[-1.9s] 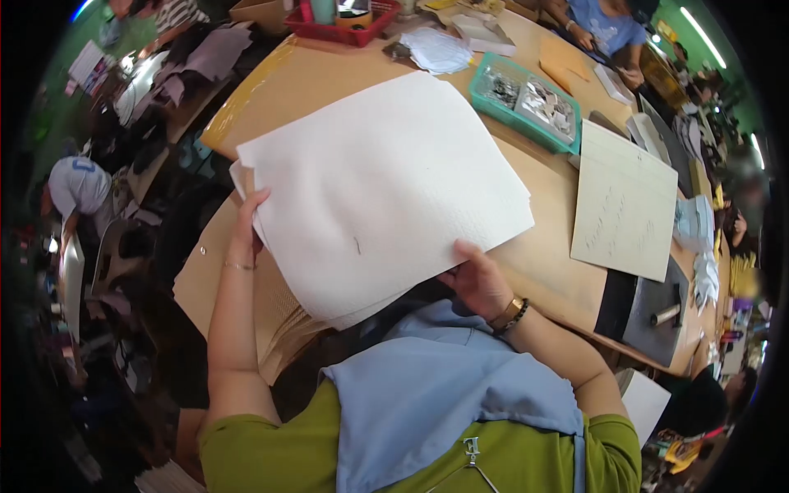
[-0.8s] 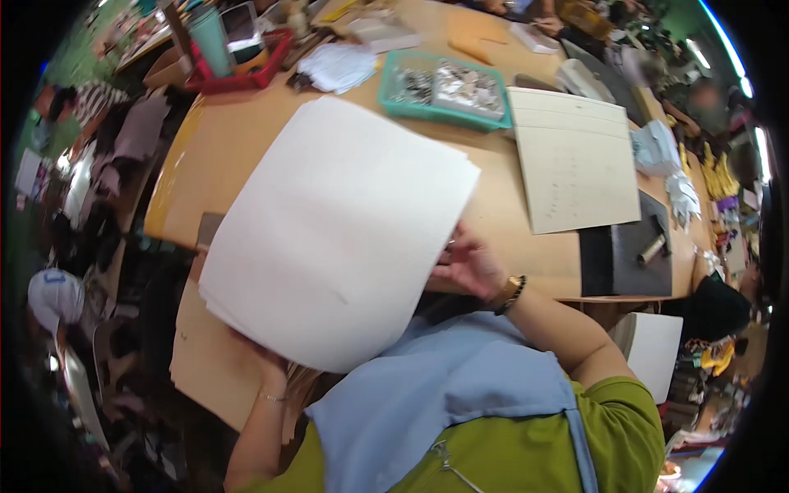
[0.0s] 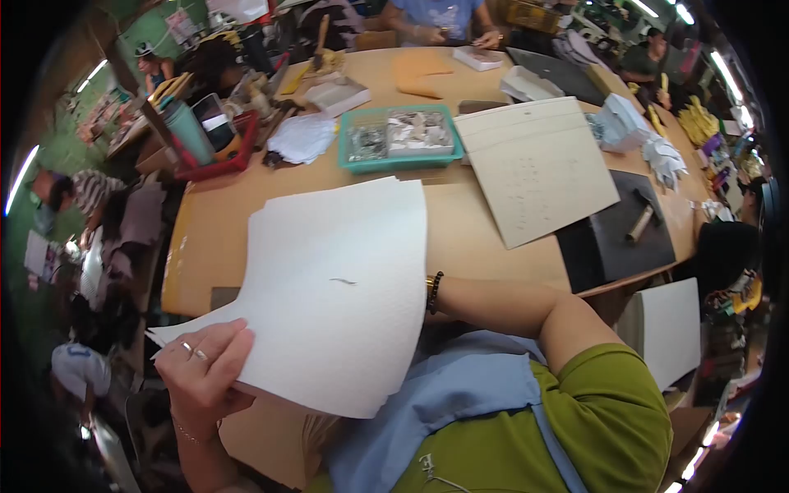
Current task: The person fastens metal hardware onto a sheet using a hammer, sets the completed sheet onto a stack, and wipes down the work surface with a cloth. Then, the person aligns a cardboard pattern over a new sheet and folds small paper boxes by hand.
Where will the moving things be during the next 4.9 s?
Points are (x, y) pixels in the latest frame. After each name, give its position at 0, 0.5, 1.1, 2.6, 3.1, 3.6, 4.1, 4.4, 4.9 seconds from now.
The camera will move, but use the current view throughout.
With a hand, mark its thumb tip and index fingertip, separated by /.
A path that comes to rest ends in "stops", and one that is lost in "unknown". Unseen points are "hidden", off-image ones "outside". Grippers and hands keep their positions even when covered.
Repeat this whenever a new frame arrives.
stack of cream sheets with white backs: (327, 296) (258, 351) (245, 238) (223, 230) stops
cream woven-texture sheet: hidden hidden hidden (363, 251) (367, 230) (367, 230) (367, 230) (367, 230) (350, 243)
cardboard pattern with handwriting: (538, 168) (538, 168) (538, 168) (545, 167) (530, 175) (645, 141) (645, 159) (638, 152) (663, 140)
white box of plastic packets: hidden hidden hidden (536, 116) (536, 116) (536, 116) (520, 126) (508, 121) (493, 123)
left hand: (256, 364)/(243, 336) (121, 391)/(100, 362) (188, 261)/(184, 268) (404, 209)/(375, 173) (421, 159)/(413, 127) (474, 166)/(472, 127) (490, 166)/(494, 141) (494, 159)/(491, 130) (363, 282)/(342, 233)
right hand: (362, 268)/(352, 260) (305, 275)/(307, 217) (304, 257)/(315, 218) (474, 170)/(474, 148) (582, 178)/(607, 159) (684, 211)/(681, 206) (671, 235)/(668, 229) (670, 230)/(666, 223) (665, 227)/(660, 220)

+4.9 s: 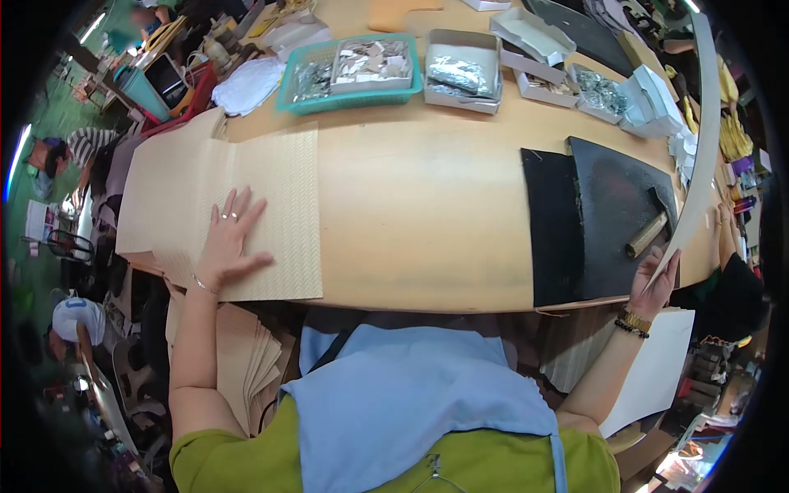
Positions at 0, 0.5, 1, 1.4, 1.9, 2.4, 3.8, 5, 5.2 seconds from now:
cream woven-texture sheet: (256, 216) (365, 219) (391, 216) (385, 216) (402, 215) stops
cardboard pattern with handwriting: (700, 142) (616, 108) (569, 123) (661, 169) (670, 188) (423, 194) (393, 212) (398, 216) (398, 216)
left hand: (281, 254)/(266, 196) (435, 275)/(419, 205) (383, 239)/(368, 189) (374, 231)/(349, 182) (332, 122)/(288, 112) (279, 152)/(279, 139) (291, 174)/(286, 149) (290, 171)/(277, 149) (290, 172)/(275, 150)
right hand: (678, 255)/(674, 246) (650, 224)/(644, 209) (645, 229)/(628, 210) (654, 253)/(649, 243) (653, 248)/(652, 238) (565, 241)/(553, 225) (478, 176)/(493, 150) (512, 135)/(524, 117) (541, 78)/(554, 53)

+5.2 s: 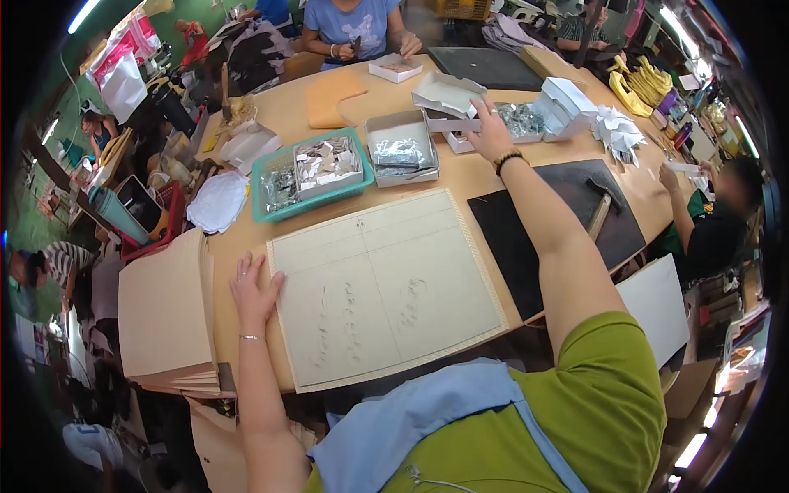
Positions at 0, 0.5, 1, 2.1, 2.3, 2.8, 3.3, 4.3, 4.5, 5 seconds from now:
worn white paper box lid: (448, 95) (475, 87) (408, 241) (380, 257) (383, 257) (393, 258) (391, 256) (412, 249) stops
white paper box lid: (450, 122) (450, 122) (450, 122) (401, 218) (407, 218) (422, 228) (424, 232) (518, 107) stops
left hand: (282, 277)/(261, 259) (284, 276)/(265, 255) (417, 267)/(405, 252) (396, 258)/(398, 246) (400, 258)/(397, 247) (408, 261)/(399, 248) (403, 265)/(409, 252) (404, 260)/(407, 253) (399, 263)/(405, 257) (407, 263)/(406, 256)
right hand: (466, 133)/(470, 107) (481, 125)/(488, 116) (450, 287)/(448, 260) (452, 259)/(450, 235) (452, 231)/(458, 205) (460, 231)/(455, 191) (480, 205)/(460, 194) (524, 131)/(532, 105) (512, 137)/(523, 112) (478, 146)/(485, 136)

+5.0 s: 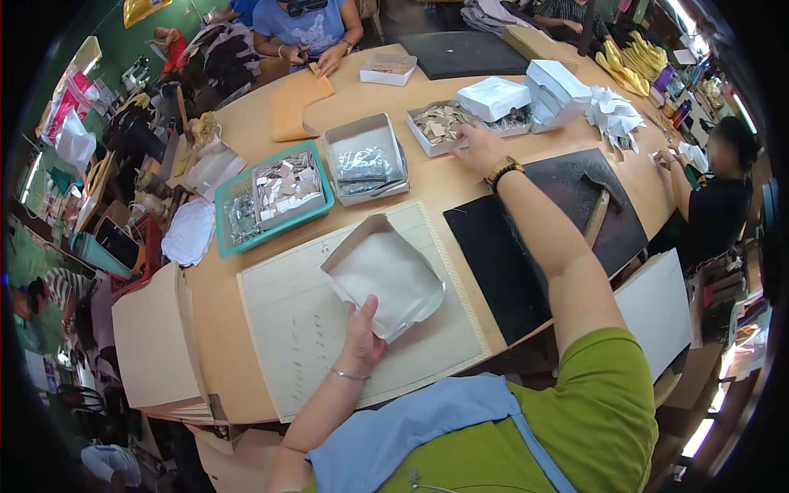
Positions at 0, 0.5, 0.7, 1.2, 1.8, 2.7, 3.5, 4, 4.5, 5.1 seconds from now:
worn white paper box lid: (383, 276) (385, 276) (386, 276) (387, 277) (390, 278) (387, 277) (417, 275) (499, 108) (487, 88) (487, 88)
white paper box lid: (493, 97) (493, 97) (493, 95) (495, 96) (496, 98) (402, 174) (422, 257) (502, 83) (446, 84) (446, 84)
right hand: (454, 148)/(463, 134) (454, 146)/(462, 134) (469, 127)/(477, 108) (505, 113)/(505, 106) (525, 104)/(523, 106) (452, 215)/(440, 214) (456, 222)/(433, 212) (533, 84)/(520, 96) (464, 206)/(462, 190) (432, 309)/(436, 279)

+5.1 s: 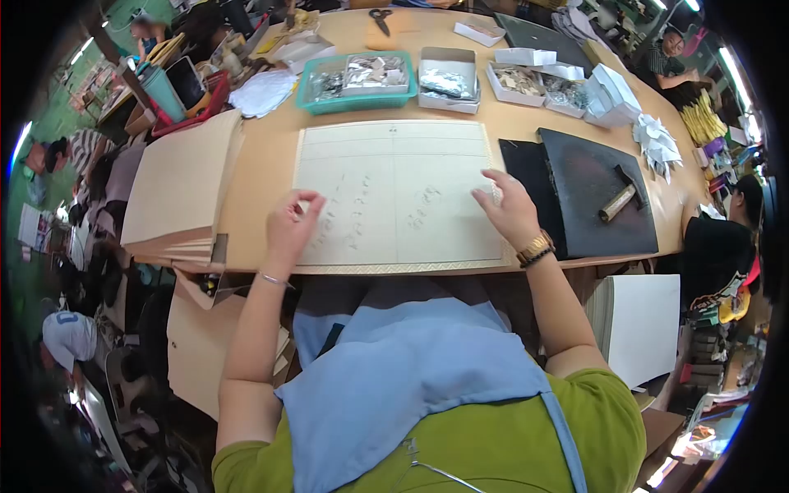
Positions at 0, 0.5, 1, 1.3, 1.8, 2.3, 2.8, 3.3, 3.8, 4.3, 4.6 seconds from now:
worn white paper box lid: (557, 71) (557, 71) (557, 71) (557, 71) (557, 71) (557, 71) (557, 71) (557, 71) (555, 63) (389, 153) (402, 158)
white paper box lid: (525, 57) (525, 57) (525, 57) (525, 57) (525, 57) (525, 57) (517, 37) (394, 170) (395, 170) (374, 184) (407, 191)
left hand: (322, 202)/(315, 198) (310, 212)/(291, 188) (316, 159)/(302, 138) (316, 159)/(302, 139) (316, 159)/(303, 138) (312, 154)/(291, 132) (309, 155)/(292, 137) (364, 174)/(345, 137) (363, 167)/(350, 140) (343, 158)/(343, 142) (380, 176)/(368, 158)
right hand: (476, 196)/(485, 174) (481, 208)/(490, 191) (469, 170)/(476, 147) (468, 169)/(474, 145) (468, 170)/(477, 147) (500, 105)/(509, 85) (525, 51)/(524, 46) (490, 97)/(493, 79) (562, 76)/(562, 73) (442, 192)/(433, 187) (430, 163)/(439, 138)

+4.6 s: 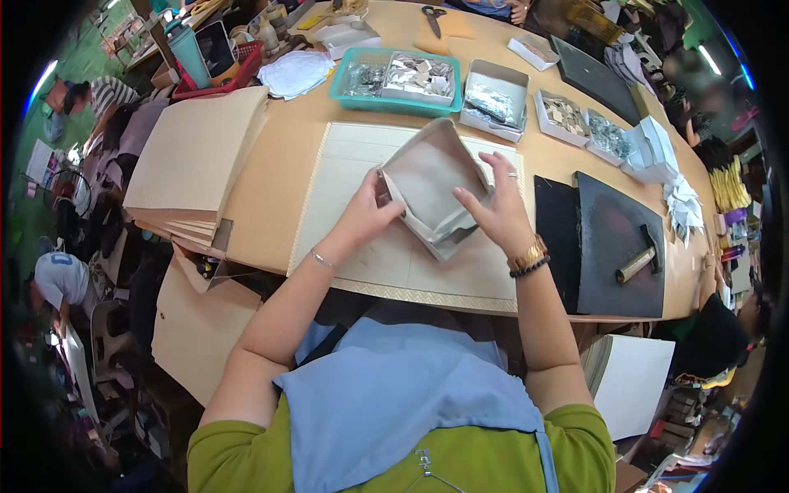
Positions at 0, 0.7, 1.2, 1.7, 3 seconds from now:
worn white paper box lid: (434, 181) (476, 223) (456, 229) (447, 222) (382, 150)
white paper box lid: (432, 216) (463, 242) (442, 247) hidden (421, 142)
left hand: (406, 197)/(397, 172) (434, 226)/(431, 211) (430, 193)/(431, 201) (435, 198)/(449, 177) (322, 99)/(329, 105)
right hand: (463, 194)/(478, 168) (516, 197)/(513, 198) (488, 213)/(494, 207) (475, 204)/(469, 182) (528, 142)/(514, 151)

